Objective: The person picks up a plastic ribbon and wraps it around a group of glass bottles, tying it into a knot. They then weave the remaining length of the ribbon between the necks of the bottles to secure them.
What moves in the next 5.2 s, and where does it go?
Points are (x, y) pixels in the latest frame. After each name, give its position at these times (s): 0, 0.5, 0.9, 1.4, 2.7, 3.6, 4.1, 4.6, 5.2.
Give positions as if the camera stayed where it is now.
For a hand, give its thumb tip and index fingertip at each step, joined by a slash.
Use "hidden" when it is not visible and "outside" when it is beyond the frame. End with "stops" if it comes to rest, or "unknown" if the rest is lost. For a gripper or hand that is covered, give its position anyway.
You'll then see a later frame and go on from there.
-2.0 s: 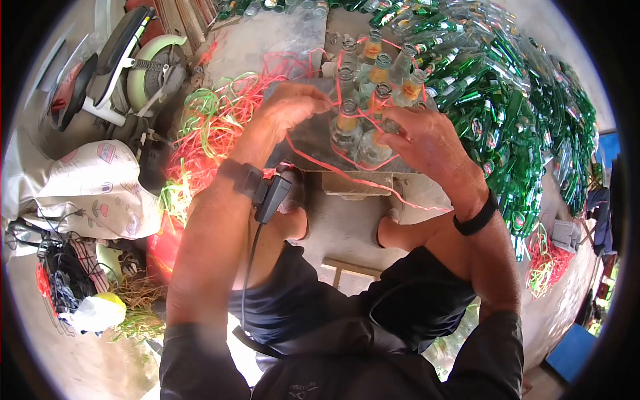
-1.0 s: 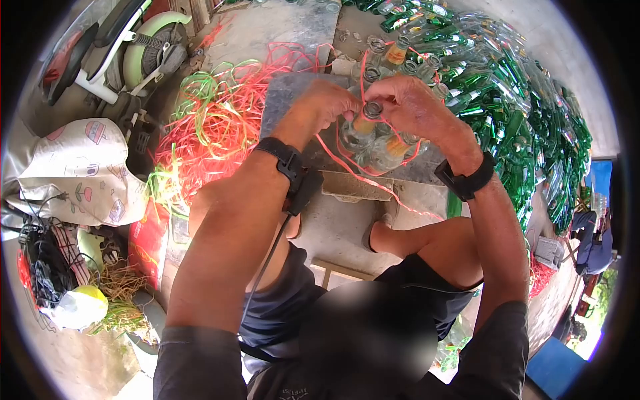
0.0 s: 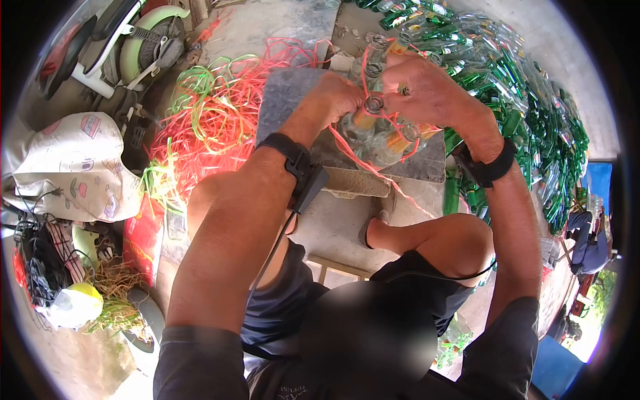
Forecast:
red plastic ribbon: (372, 114) (373, 113) (379, 98) (381, 97) (385, 101) (381, 99) (382, 94) (388, 98) (408, 125)
left hand: (370, 97)/(364, 105) (375, 97)/(366, 104) (370, 96)/(365, 102) (376, 99)/(368, 100) (370, 101)/(369, 99) (351, 89)/(346, 94) (357, 94)/(349, 93) (356, 95)/(350, 96) (394, 132)/(382, 135)
right hand: (394, 97)/(401, 94) (392, 91)/(404, 91) (411, 99)/(424, 100) (422, 95)/(421, 94) (417, 84)/(415, 85) (425, 98)/(418, 94) (400, 140)/(402, 119) (412, 141)/(410, 121) (447, 140)/(444, 131)

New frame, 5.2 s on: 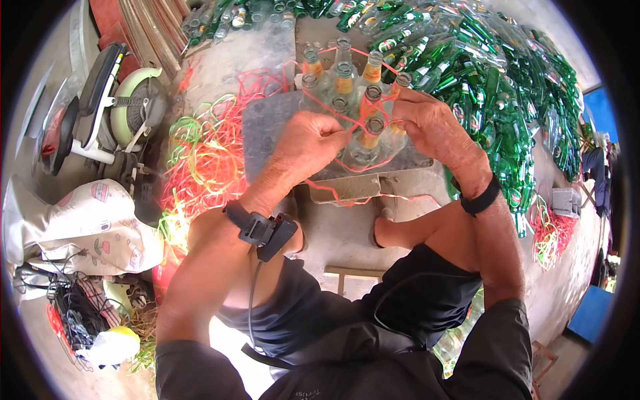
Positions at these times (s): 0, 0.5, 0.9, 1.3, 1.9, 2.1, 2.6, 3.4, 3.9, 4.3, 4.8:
red plastic ribbon: (358, 124) (354, 122) (356, 122) (355, 120) (368, 124) (374, 124) (382, 120) (381, 119) (382, 117) (378, 106) (374, 105)
left hand: (346, 135)/(338, 141) (338, 130)/(330, 134) (333, 124)/(328, 126) (332, 118)/(329, 107) (347, 124)/(345, 110) (354, 130)/(350, 119) (362, 128)/(357, 126) (363, 124)/(352, 115) (362, 105)/(359, 107) (364, 97)/(364, 96) (354, 99)/(353, 93)
right hand: (401, 124)/(392, 117) (373, 136)/(376, 118) (368, 136)/(379, 119) (368, 132)/(379, 123) (390, 131)/(394, 121) (397, 130)/(394, 115) (399, 120)/(398, 102) (399, 122)/(402, 107) (397, 122)/(395, 104) (398, 125)/(394, 105) (400, 121)/(387, 105)

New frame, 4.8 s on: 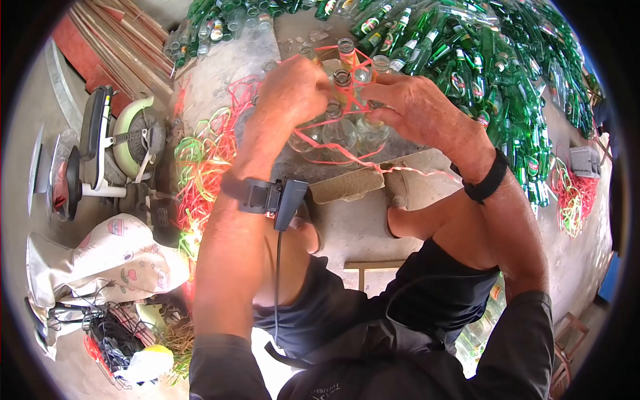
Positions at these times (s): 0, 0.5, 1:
left hand: (327, 96)/(325, 90) (309, 108)/(314, 103) (309, 124)/(309, 123)

